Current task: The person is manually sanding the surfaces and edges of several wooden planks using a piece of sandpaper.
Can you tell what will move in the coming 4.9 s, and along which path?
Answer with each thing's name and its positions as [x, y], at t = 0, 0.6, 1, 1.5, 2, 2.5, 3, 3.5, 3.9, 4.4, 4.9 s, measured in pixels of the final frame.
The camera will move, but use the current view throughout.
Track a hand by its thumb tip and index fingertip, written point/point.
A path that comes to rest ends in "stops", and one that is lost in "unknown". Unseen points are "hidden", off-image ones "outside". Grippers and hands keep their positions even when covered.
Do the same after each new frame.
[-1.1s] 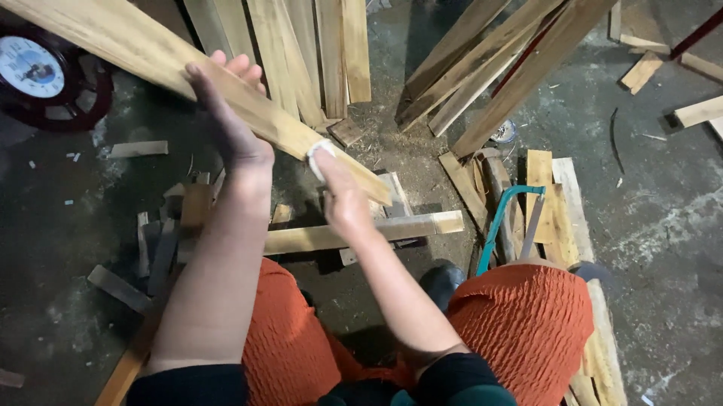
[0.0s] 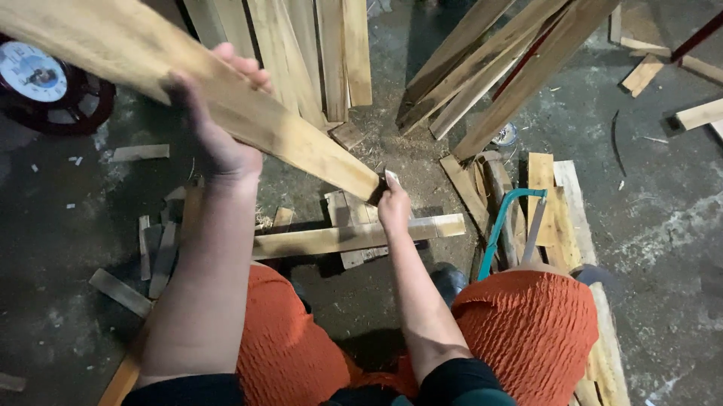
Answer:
long pale wooden plank: [203, 90] [203, 93] [261, 81] [263, 85] [486, 106] [357, 144] [308, 109] [222, 101] [216, 95] [233, 96] [219, 101]
red sandpaper with white back: [390, 180] [373, 168] [328, 152] [349, 159] [372, 178] [369, 180] [352, 180] [310, 233] [337, 213] [318, 142] [367, 181]
left hand: [182, 86]/[230, 47] [156, 83]/[225, 58] [245, 84]/[279, 57] [269, 102]/[301, 80] [337, 109]/[322, 76] [256, 72]/[226, 61] [319, 106]/[318, 68] [159, 74]/[183, 20] [171, 70]/[198, 26] [199, 74]/[225, 28] [190, 64]/[196, 30]
right hand: [385, 191]/[380, 169] [385, 191]/[372, 169] [348, 182]/[329, 153] [354, 177]/[351, 152] [377, 157]/[387, 157] [398, 156]/[396, 157] [377, 156]/[368, 161] [308, 215]/[305, 213] [346, 197]/[365, 212] [328, 172]/[322, 144] [366, 201]/[366, 184]

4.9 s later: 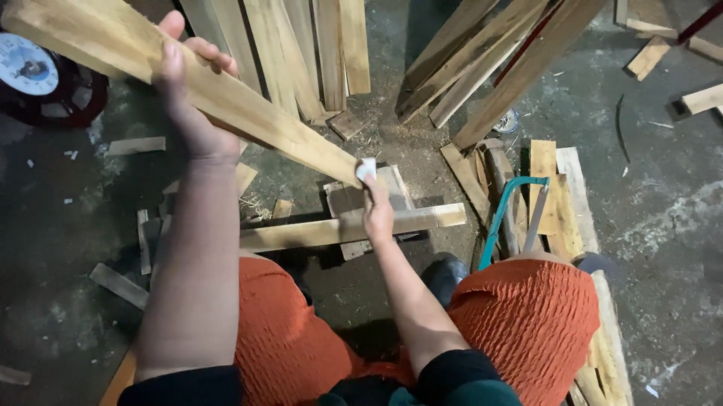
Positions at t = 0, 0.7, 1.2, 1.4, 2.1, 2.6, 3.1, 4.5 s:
long pale wooden plank: [209, 92] [219, 80] [231, 73] [224, 71] [200, 87] [192, 89] [192, 95] [244, 80]
red sandpaper with white back: [366, 171] [365, 159] [339, 135] [319, 146] [316, 146] [364, 161] [389, 171] [336, 144]
left hand: [176, 54]/[182, 18] [233, 74]/[241, 27] [268, 78]/[276, 41] [253, 71]/[266, 52] [207, 63]/[208, 54] [207, 59]/[202, 59] [220, 70]/[209, 88] [275, 84]/[285, 55]
right hand: [366, 192]/[365, 175] [363, 171]/[358, 154] [339, 164]/[332, 136] [321, 181]/[312, 151] [330, 175]/[308, 144] [361, 183]/[352, 152] [385, 186]/[378, 166] [336, 177]/[333, 153]

